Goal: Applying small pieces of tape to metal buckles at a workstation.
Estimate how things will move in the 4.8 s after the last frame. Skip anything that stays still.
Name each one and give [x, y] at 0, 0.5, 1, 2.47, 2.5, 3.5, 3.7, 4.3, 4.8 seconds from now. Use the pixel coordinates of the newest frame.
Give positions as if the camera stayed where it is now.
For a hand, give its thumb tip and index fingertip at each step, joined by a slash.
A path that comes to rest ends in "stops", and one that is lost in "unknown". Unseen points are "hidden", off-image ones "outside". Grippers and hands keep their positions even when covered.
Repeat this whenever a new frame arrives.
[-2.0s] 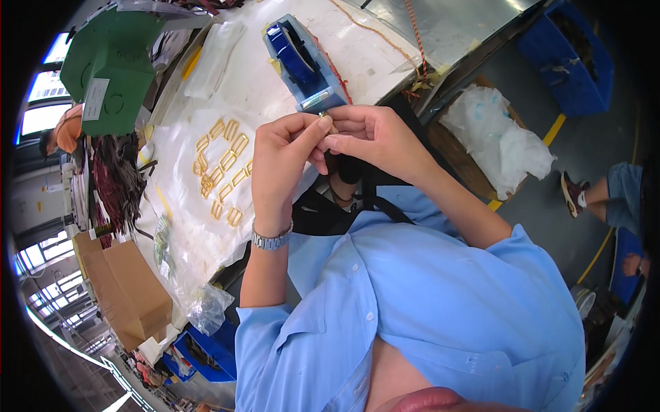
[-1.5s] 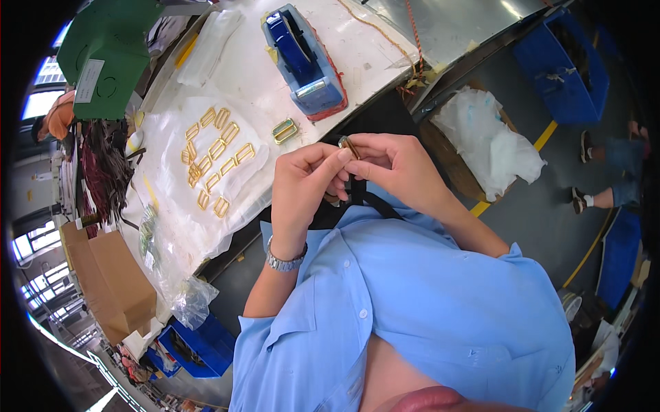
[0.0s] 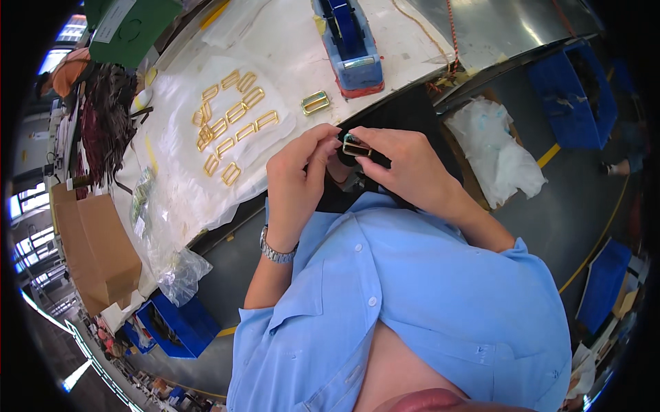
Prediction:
gold metal buckle: [357, 147] [353, 153] [351, 167] [352, 157] [348, 159] [315, 101] stops
strip of clear blue tape: hidden hidden hidden hidden hidden hidden [348, 60] [364, 120] [370, 130]
left hand: [329, 144]/[333, 129] [344, 155]/[341, 131] [345, 163]/[345, 152] [350, 168]/[347, 149] [349, 168]/[346, 148] [306, 98]/[298, 83] [331, 54]/[335, 36] [349, 17]/outside [228, 122]/[223, 118]
right hand: [362, 162]/[353, 131] [359, 166]/[351, 127] [357, 168]/[367, 164] [353, 157]/[352, 168] [352, 157]/[351, 167] [365, 56]/[365, 56] [353, 60]/[357, 59] [375, 173]/[375, 173] [380, 170]/[381, 169]

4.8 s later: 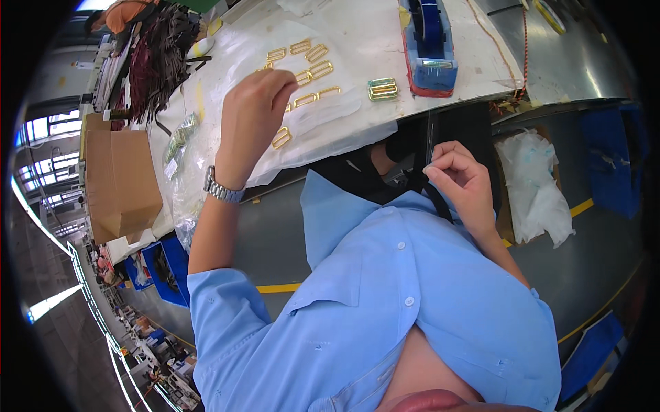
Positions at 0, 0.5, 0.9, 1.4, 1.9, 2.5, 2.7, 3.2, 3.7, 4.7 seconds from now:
gold metal buckle: [280, 137] [267, 127] [259, 120] [396, 156] [420, 158] [418, 156] [418, 157] [417, 155] [419, 145] [422, 112]
strip of clear blue tape: [430, 132] [422, 128] [415, 126] [428, 126] [428, 111] [424, 117] [424, 118] [423, 108] [424, 113] [426, 92]
left hand: [292, 86]/[288, 81] [275, 144]/[274, 140] [256, 134]/[255, 131] [383, 157]/[390, 153] [417, 158]/[421, 157] [414, 150]/[418, 154] [415, 152]/[418, 158] [408, 144]/[416, 147] [415, 130]/[422, 142] [418, 114]/[417, 118]
right hand: [430, 173]/[431, 172] [424, 171]/[421, 173] [415, 167]/[411, 171] [428, 168]/[423, 169] [427, 174]/[417, 166] [421, 177]/[415, 162] [421, 177]/[416, 171] [420, 171]/[432, 122] [416, 163]/[425, 127] [429, 133]/[416, 132]

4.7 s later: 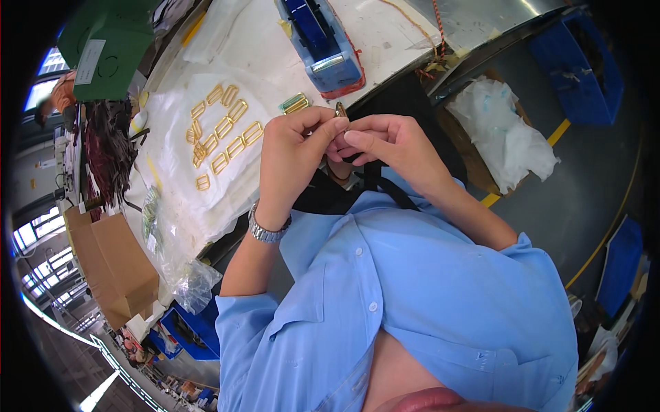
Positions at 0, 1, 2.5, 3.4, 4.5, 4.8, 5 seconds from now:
gold metal buckle: [340, 114] [334, 100] [341, 156] [294, 107] stops
strip of clear blue tape: hidden hidden hidden hidden [319, 57] [355, 120] [360, 120]
left hand: [336, 119]/[339, 122] [321, 113]/[320, 110] [336, 165]/[344, 162] [284, 121]/[273, 103] [305, 24]/outside [314, 21]/outside [309, 11]/outside
right hand: [351, 134]/[342, 136] [336, 113]/[331, 93] [344, 174]/[343, 160] [348, 134]/[341, 97] [333, 53]/[329, 56] [372, 171]/[374, 173] [372, 163]/[375, 164]

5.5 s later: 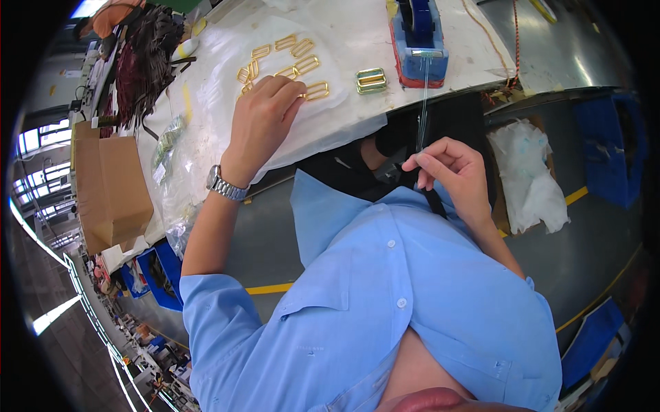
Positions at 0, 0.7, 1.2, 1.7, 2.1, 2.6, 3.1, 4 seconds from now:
gold metal buckle: [317, 91] [316, 80] [413, 148] [416, 148] [415, 144] [415, 146] [415, 146] [422, 127]
strip of clear blue tape: [423, 115] [419, 125] [418, 112] [420, 107] [420, 107] [419, 107] [419, 100] [424, 104]
left hand: [300, 96]/[300, 91] [309, 92]/[311, 89] [406, 153]/[409, 152] [410, 147]/[415, 148] [413, 143]/[414, 146] [411, 142]/[415, 148] [406, 141]/[413, 146] [411, 147]/[409, 139]
right hand: [421, 157]/[418, 161] [424, 163]/[418, 159] [425, 164]/[414, 154] [423, 165]/[410, 152] [421, 170]/[414, 153] [417, 175]/[420, 137] [419, 166]/[425, 113] [416, 138]/[415, 121]

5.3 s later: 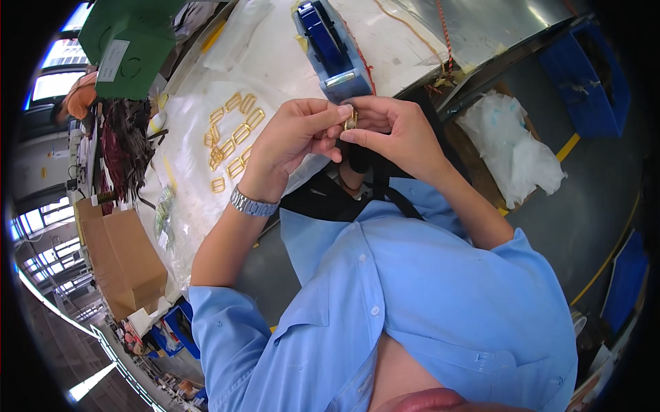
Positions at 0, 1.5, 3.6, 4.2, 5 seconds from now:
gold metal buckle: [351, 119] [365, 143] [309, 116] stops
strip of clear blue tape: hidden hidden hidden [354, 111] [373, 140]
left hand: [346, 105]/[344, 124] [365, 147]/[368, 146] [299, 121]/[295, 98] [318, 35]/[314, 16] [239, 152]/[235, 147]
right hand: [347, 137]/[340, 107] [369, 136]/[361, 149] [355, 74]/[360, 67] [366, 131]/[368, 133] [387, 183]/[391, 186]

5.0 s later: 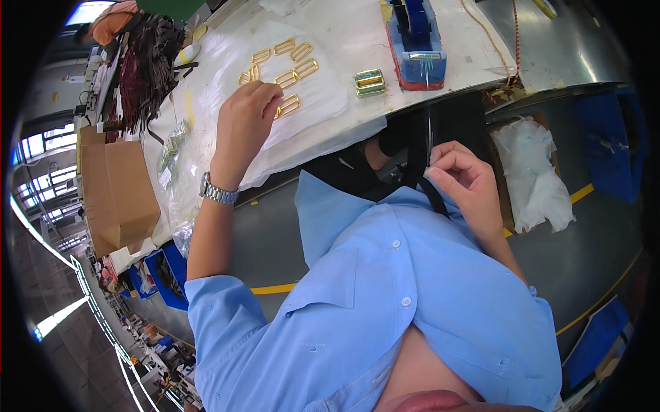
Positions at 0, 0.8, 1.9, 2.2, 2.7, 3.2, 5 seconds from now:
gold metal buckle: [289, 104] [410, 159] [422, 145] [418, 147] [415, 147] [420, 142] [423, 108]
strip of clear blue tape: [429, 126] [422, 122] [419, 109] [418, 109] [417, 110] [419, 104] [421, 84]
left hand: [280, 99]/[276, 93] [397, 155]/[403, 151] [423, 148]/[423, 135] [416, 142]/[419, 132] [413, 138]/[418, 135] [416, 126]/[418, 127] [421, 106]/[419, 119]
right hand: [431, 172]/[434, 176] [429, 170]/[423, 171] [418, 165]/[410, 158] [426, 168]/[417, 156] [418, 170]/[428, 154] [415, 162]/[419, 114] [417, 140]/[407, 126]

